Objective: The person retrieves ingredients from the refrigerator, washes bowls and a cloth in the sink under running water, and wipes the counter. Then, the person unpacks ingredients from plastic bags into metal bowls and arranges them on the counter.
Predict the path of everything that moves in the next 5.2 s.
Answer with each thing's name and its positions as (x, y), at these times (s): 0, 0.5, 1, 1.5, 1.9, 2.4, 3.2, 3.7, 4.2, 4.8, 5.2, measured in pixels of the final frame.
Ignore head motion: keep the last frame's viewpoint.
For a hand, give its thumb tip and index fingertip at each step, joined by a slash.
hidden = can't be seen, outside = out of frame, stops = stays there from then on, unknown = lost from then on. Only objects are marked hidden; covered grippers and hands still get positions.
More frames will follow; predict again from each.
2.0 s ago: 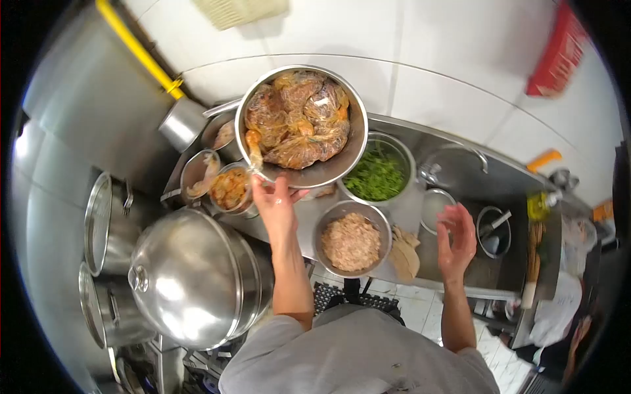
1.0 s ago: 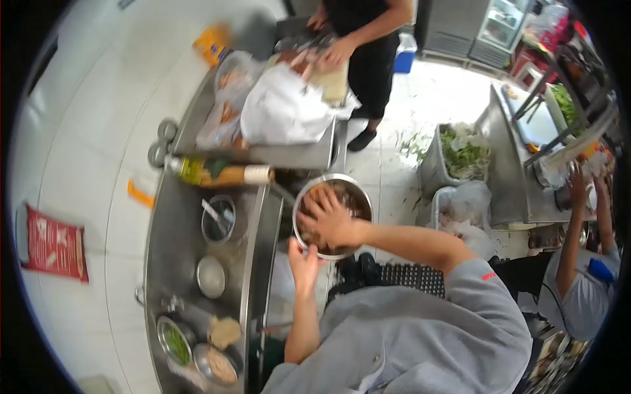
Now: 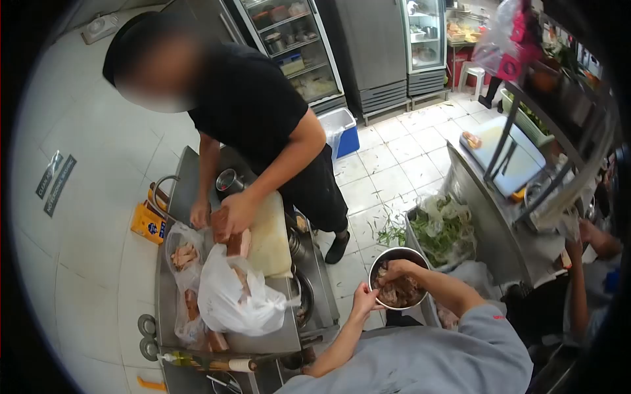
round steel bowl: (399, 278) (383, 191) (376, 127) (358, 109) (333, 110) (295, 113) (275, 127) (264, 142) stops
steel freezer door: (202, 22) (202, 22) (202, 22) (202, 22) (202, 22) (230, 75) (197, 139) (224, 145) stops
clear plastic bag of meat: hidden hidden hidden hidden hidden hidden hidden hidden (255, 102) (258, 106) (276, 131)
plastic-wrapped chicken leg: (392, 288) (373, 182) (370, 122) (356, 104) (329, 107) (293, 111) (274, 127) (263, 142) stops
left hand: (377, 291)/(372, 288) (364, 201)/(359, 201) (363, 137)/(361, 139) (348, 117)/(351, 122) (326, 116)/(328, 118) (293, 118)/(294, 120) (274, 131)/(276, 133) (267, 145)/(267, 146) (271, 141)/(272, 145) (265, 104)/(262, 104) (273, 132)/(272, 134)
right hand: (382, 286)/(392, 275) (371, 186)/(374, 177) (385, 144)/(389, 134) (362, 112)/(369, 107) (333, 89)/(334, 88) (253, 67)/(256, 63) (239, 101)/(235, 100) (239, 107)/(242, 105) (257, 100)/(258, 101) (259, 100)/(257, 102) (287, 128)/(284, 130)

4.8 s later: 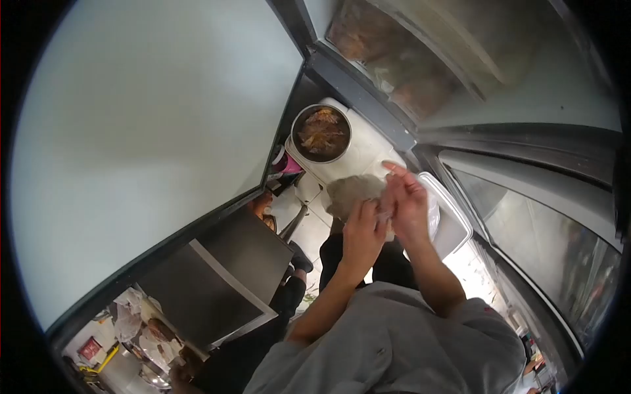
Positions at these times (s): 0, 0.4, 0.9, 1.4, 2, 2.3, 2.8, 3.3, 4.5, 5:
clear plastic bag of meat: (357, 197) (354, 184) (346, 181) (346, 179) (347, 181) (335, 177) (340, 178) (341, 181) (344, 176) (339, 178)
plastic-wrapped chicken leg: (320, 136) (320, 136) (320, 136) (322, 123) (359, 187) (359, 187) hidden hidden hidden hidden
plastic-wrapped chicken leg: hidden hidden hidden hidden (315, 123) (319, 123) (348, 179) (343, 182) hidden hidden
plastic-wrapped chicken leg: hidden hidden hidden (303, 135) (303, 135) (303, 135) (303, 135) (303, 135) (314, 184) (288, 179)
plastic-wrapped chicken leg: hidden hidden hidden hidden hidden (317, 144) (317, 144) (317, 144) (317, 144) (338, 125)
left hand: (380, 215)/(378, 197) (335, 197)/(333, 196) (340, 194)/(335, 186) (335, 195)/(331, 187) (329, 195)/(324, 184) (331, 197)/(324, 185) (333, 195)/(321, 178) (328, 195)/(316, 180) (334, 198)/(321, 179) (339, 192)/(325, 172)
right hand: (390, 178)/(382, 167) (372, 207)/(368, 195) (326, 154)/(316, 136) (327, 139)/(320, 117) (331, 155)/(322, 134) (321, 139)/(323, 112) (353, 184)/(344, 162) (332, 165)/(326, 158) (335, 186)/(331, 184) (341, 138)/(338, 120)

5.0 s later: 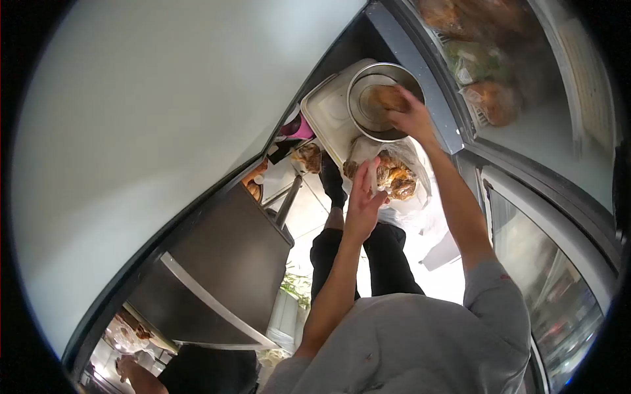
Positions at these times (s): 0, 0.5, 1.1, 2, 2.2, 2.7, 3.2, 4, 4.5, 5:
clear plastic bag of meat: (390, 175) (399, 180) (408, 176) (392, 173) (395, 186) (404, 201) (402, 194) (419, 174) (424, 180) (424, 184)
plastic-wrapped chicken leg: (308, 158) (308, 158) hidden hidden hidden hidden hidden (398, 206) hidden hidden
plastic-wrapped chicken leg: (388, 99) (375, 163) (348, 171) (317, 180) (317, 180) hidden hidden (423, 214) hidden hidden
left hand: (387, 194)/(370, 161) (406, 192)/(386, 161) (391, 185)/(381, 155) (319, 155)/(319, 151) (311, 149)/(310, 145) (316, 136)/(314, 132) (324, 151)/(319, 146) (406, 226)/(406, 196) (406, 201)/(404, 180) (447, 210)/(449, 199)
right hand: (393, 119)/(394, 94) (398, 178)/(402, 149) (426, 183)/(434, 157) (426, 179)/(428, 173) (426, 185)/(427, 183) (429, 200)/(435, 197) (427, 195)/(433, 190) (444, 204)/(445, 193) (453, 200)/(450, 188) (441, 205)/(441, 187)

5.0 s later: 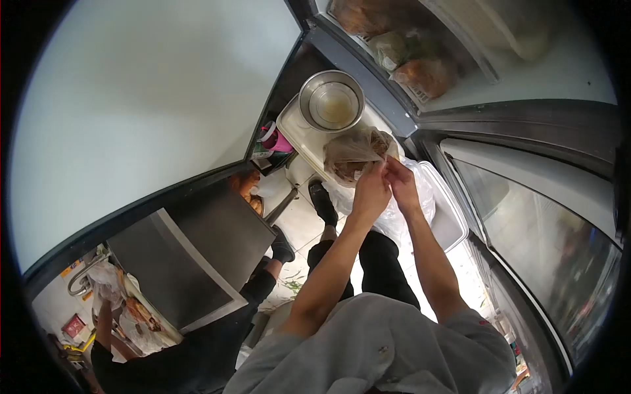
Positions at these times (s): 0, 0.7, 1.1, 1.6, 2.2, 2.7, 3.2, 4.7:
clear plastic bag of meat: (358, 157) (366, 157) (367, 155) (366, 156) (370, 151) (371, 146) (369, 147) (363, 152)
left hand: (382, 174)/(382, 164) (374, 165)/(378, 154) (376, 162)/(373, 158) (361, 168)/(359, 165) (361, 162)/(356, 158) (360, 156)/(357, 150) (359, 161)/(355, 154) (353, 171)/(352, 167)
right hand: (382, 174)/(380, 159) (381, 173)/(381, 158) (381, 170)/(383, 167) (360, 152)/(361, 148) (367, 166)/(364, 166) (369, 159)/(367, 153) (364, 161)/(367, 155) (363, 173)/(357, 163)

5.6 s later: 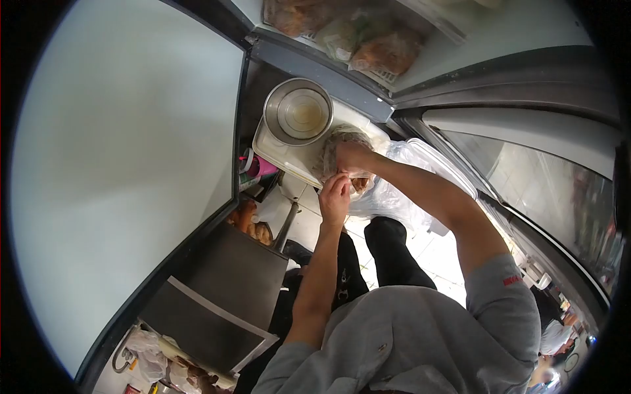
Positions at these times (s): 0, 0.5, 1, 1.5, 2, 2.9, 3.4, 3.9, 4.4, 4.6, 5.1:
left hand: (346, 181)/(346, 178) (348, 176)/(344, 175) (342, 173)/(338, 171) (349, 168)/(346, 158) (349, 164)/(346, 162) (340, 167)/(339, 161) (346, 168)/(345, 160) (347, 169)/(345, 162) stops
right hand: (342, 168)/(343, 162) (356, 177)/(357, 179) (361, 167)/(361, 167) (356, 156)/(355, 154) (355, 165)/(350, 160) (348, 167)/(347, 161) (349, 169)/(350, 163) (352, 167)/(352, 163) (357, 173)/(357, 168) (356, 176)/(358, 170) (352, 171)/(353, 171)

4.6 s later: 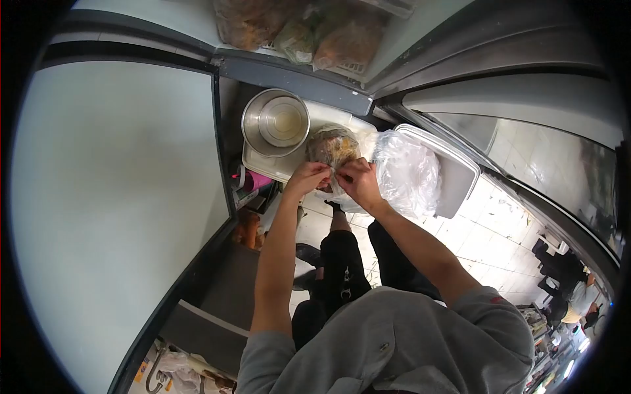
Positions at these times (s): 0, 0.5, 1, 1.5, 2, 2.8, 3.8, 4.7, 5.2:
round steel bowl: (275, 122) (275, 122) (275, 122) (275, 122) (275, 122) (275, 122) (331, 166) (349, 353) (371, 381)
steel freezer door: (120, 197) (120, 197) (120, 197) (120, 197) (120, 197) (120, 197) (84, 295) (177, 114) (275, 376)
clear plastic bag of meat: (332, 152) (333, 153) (333, 154) (331, 155) (326, 161) (320, 13) hidden hidden hidden
left hand: (330, 170)/(331, 173) (327, 170)/(331, 169) (326, 168)/(329, 167) (325, 167)/(325, 164) (311, 204)/(312, 201) (307, 85)/(306, 81) (133, 350)/(131, 344) (353, 363)/(351, 360) (390, 380)/(391, 377)
right hand: (340, 178)/(341, 172) (335, 174)/(337, 173) (336, 175)/(340, 175) (346, 184)/(347, 177) (341, 182)/(343, 176) (323, 63)/(321, 39) (364, 160)/(366, 156) (350, 136)/(326, 64) (285, 338)/(275, 333)

